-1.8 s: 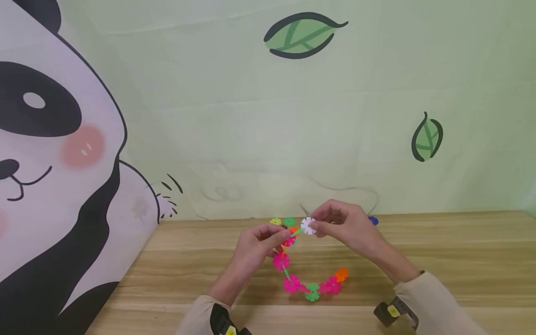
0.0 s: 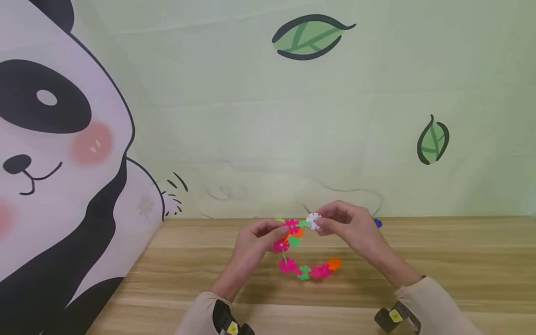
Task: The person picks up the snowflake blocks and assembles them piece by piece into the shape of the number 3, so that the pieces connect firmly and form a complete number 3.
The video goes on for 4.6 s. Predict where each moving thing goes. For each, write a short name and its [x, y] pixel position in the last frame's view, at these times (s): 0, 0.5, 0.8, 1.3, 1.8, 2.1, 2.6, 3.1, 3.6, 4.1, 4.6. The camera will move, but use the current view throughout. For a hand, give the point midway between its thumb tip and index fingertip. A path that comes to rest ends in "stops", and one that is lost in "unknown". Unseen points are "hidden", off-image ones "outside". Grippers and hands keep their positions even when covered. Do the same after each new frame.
multicolored snowflake block chain: [286, 262] [279, 262] [275, 265] [269, 267] [266, 266] [268, 265] [264, 264] [257, 262] [263, 268] [263, 269] [259, 266]
white snowflake block: [313, 221] [312, 224] [309, 228] [306, 232] [306, 231] [305, 230] [308, 236] [308, 248] [317, 256] [317, 261] [311, 255]
orange snowflake block: [298, 233] [298, 233] [298, 233] [298, 233] [298, 233] [298, 233] [297, 228] [299, 216] [295, 223] [295, 228] [290, 223]
left hand: [284, 223] [280, 221] [278, 223] [274, 224] [272, 222] [273, 222] [275, 223] [279, 226] [286, 231] [286, 233] [282, 228]
right hand: [309, 215] [308, 218] [305, 222] [304, 211] [296, 220] [293, 226] [296, 222] [298, 209] [292, 213] [290, 216] [287, 221]

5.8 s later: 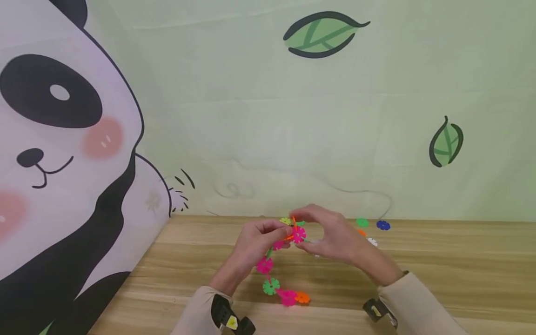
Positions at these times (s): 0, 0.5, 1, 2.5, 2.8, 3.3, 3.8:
multicolored snowflake block chain: [265, 263] [261, 261] [258, 264] [261, 280] stops
white snowflake block: hidden [311, 247] [310, 252] [311, 270] stops
orange snowflake block: [294, 222] [288, 222] [286, 226] [292, 241] [293, 241] [294, 245] [293, 245]
green snowflake block: [300, 243] [300, 243] [300, 243] [298, 220] [293, 225] [292, 231] [291, 231]
left hand: [286, 225] [282, 224] [281, 227] [286, 242] stops
right hand: [289, 226] [290, 216] [297, 214] [293, 211] [290, 216] [288, 220] [287, 222]

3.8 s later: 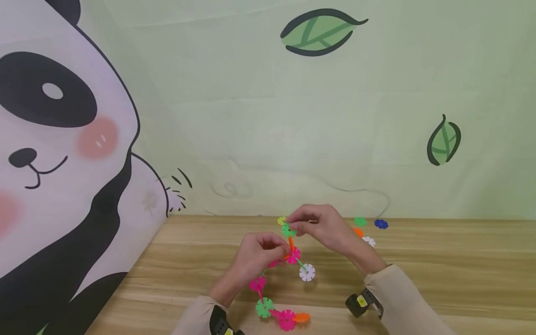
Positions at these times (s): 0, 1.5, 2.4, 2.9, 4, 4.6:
multicolored snowflake block chain: [258, 281] [260, 277] [283, 285] [264, 288] [264, 292] [265, 293]
white snowflake block: [307, 272] [310, 262] [322, 254] [307, 263] [308, 267] [309, 268]
orange snowflake block: [291, 245] [290, 239] [293, 240] [281, 243] [282, 246] [283, 247]
green snowflake block: [289, 231] [285, 225] [286, 231] [276, 232] [278, 235] [279, 236]
yellow snowflake block: [281, 221] [281, 221] [281, 221] [281, 221] [288, 228] [293, 227]
left hand: [285, 242] [284, 237] [276, 226] [268, 227] [270, 231] [271, 231]
right hand: [285, 222] [285, 217] [285, 221] [289, 204] [285, 223] [289, 223]

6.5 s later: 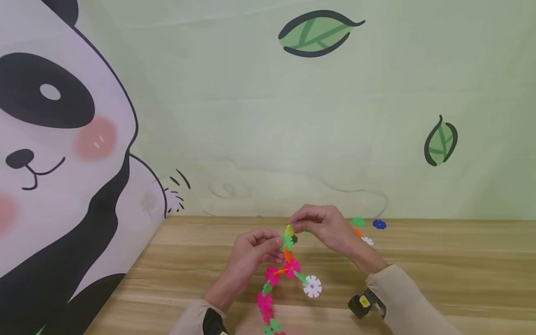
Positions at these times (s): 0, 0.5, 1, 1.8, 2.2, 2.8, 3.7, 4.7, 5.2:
multicolored snowflake block chain: [266, 298] [262, 297] [261, 297] [281, 299] [278, 301] stops
white snowflake block: [312, 287] [307, 285] [307, 284] [324, 269] [320, 271] [319, 273] [322, 271] [321, 277] [321, 276]
yellow snowflake block: [289, 231] [287, 231] [286, 233] [281, 233] [279, 235] [280, 236] [283, 234] [286, 235] [288, 235]
brown snowflake block: [294, 238] [294, 238] [294, 238] [294, 238] [294, 238] [288, 241] [292, 216] [290, 222] [288, 223]
right hand: [288, 220] [286, 222] [285, 224] [276, 222] [283, 220] [288, 235] [291, 210] [286, 215] [285, 215]

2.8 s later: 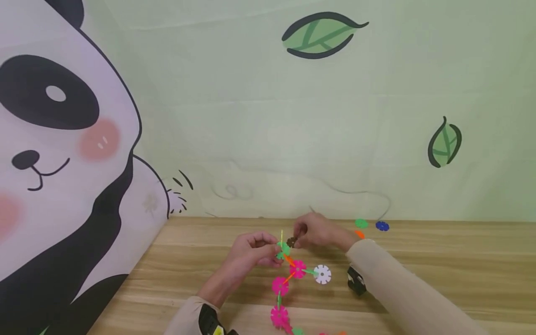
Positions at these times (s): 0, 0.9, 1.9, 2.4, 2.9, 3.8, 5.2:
multicolored snowflake block chain: [280, 303] [281, 300] [278, 301] [278, 300] [294, 299] [309, 297] [308, 299]
white snowflake block: [322, 274] [325, 272] [324, 279] [324, 278] [333, 268] [341, 264] [339, 266]
orange snowflake block: [290, 261] [292, 259] [292, 260] [293, 260] [300, 256] [306, 265] [304, 268]
green snowflake block: [283, 250] [286, 248] [287, 249] [288, 248] [291, 247] [295, 259] [293, 262]
yellow snowflake block: [282, 237] [285, 235] [289, 237] [290, 236] [291, 235] [290, 247] [288, 249]
brown snowflake block: [291, 242] [296, 218] [292, 224] [291, 224] [289, 224] [286, 237] [285, 239]
right hand: [291, 236] [294, 212] [289, 216] [288, 216] [290, 216] [302, 207] [304, 221]

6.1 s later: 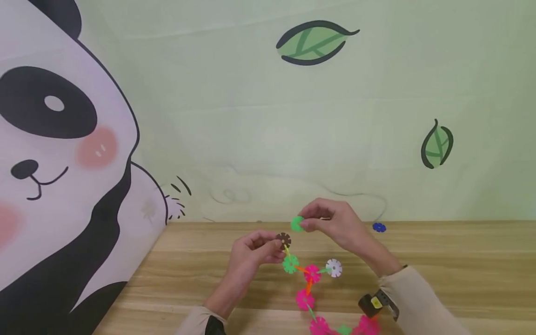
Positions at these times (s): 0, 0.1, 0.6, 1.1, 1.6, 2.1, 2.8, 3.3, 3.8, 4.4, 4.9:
multicolored snowflake block chain: [306, 301] [306, 302] [309, 305] [308, 309] [305, 311] [308, 313] [305, 306] [312, 310] [312, 309] [318, 307] [329, 302]
white snowflake block: [334, 268] [336, 269] [342, 276] [342, 282] [340, 288] [342, 282] [337, 275] [343, 277] [343, 276] [345, 270] [348, 262]
orange snowflake block: [301, 270] [302, 271] [305, 275] [304, 279] [303, 282] [305, 282] [301, 277] [307, 280] [306, 279] [310, 277] [316, 274]
green snowflake block: [291, 264] [291, 265] [294, 268] [293, 270] [293, 273] [293, 276] [290, 271] [295, 275] [294, 274] [297, 272] [303, 272]
yellow snowflake block: [287, 251] [288, 252] [290, 255] [289, 258] [289, 261] [288, 263] [285, 258] [289, 263] [289, 262] [291, 261] [296, 263]
brown snowflake block: [283, 241] [284, 241] [287, 243] [287, 246] [288, 248] [286, 251] [282, 247] [287, 251] [286, 251] [288, 250] [291, 251]
green snowflake block: [297, 223] [294, 225] [291, 231] [291, 234] [291, 237] [289, 239] [284, 235] [289, 239] stops
orange snowflake block: [357, 237] [357, 237] [357, 237] [357, 237] [357, 237] [357, 237] [357, 237] [356, 237] [355, 236] [336, 215] [305, 227]
left hand: [276, 235] [277, 235] [279, 237] [281, 239] [281, 240] [281, 238] [277, 235] [281, 243] stops
right hand: [295, 218] [293, 219] [292, 223] [292, 226] [290, 229] [287, 230] [334, 208] [345, 226] [345, 233] [328, 208] [298, 219]

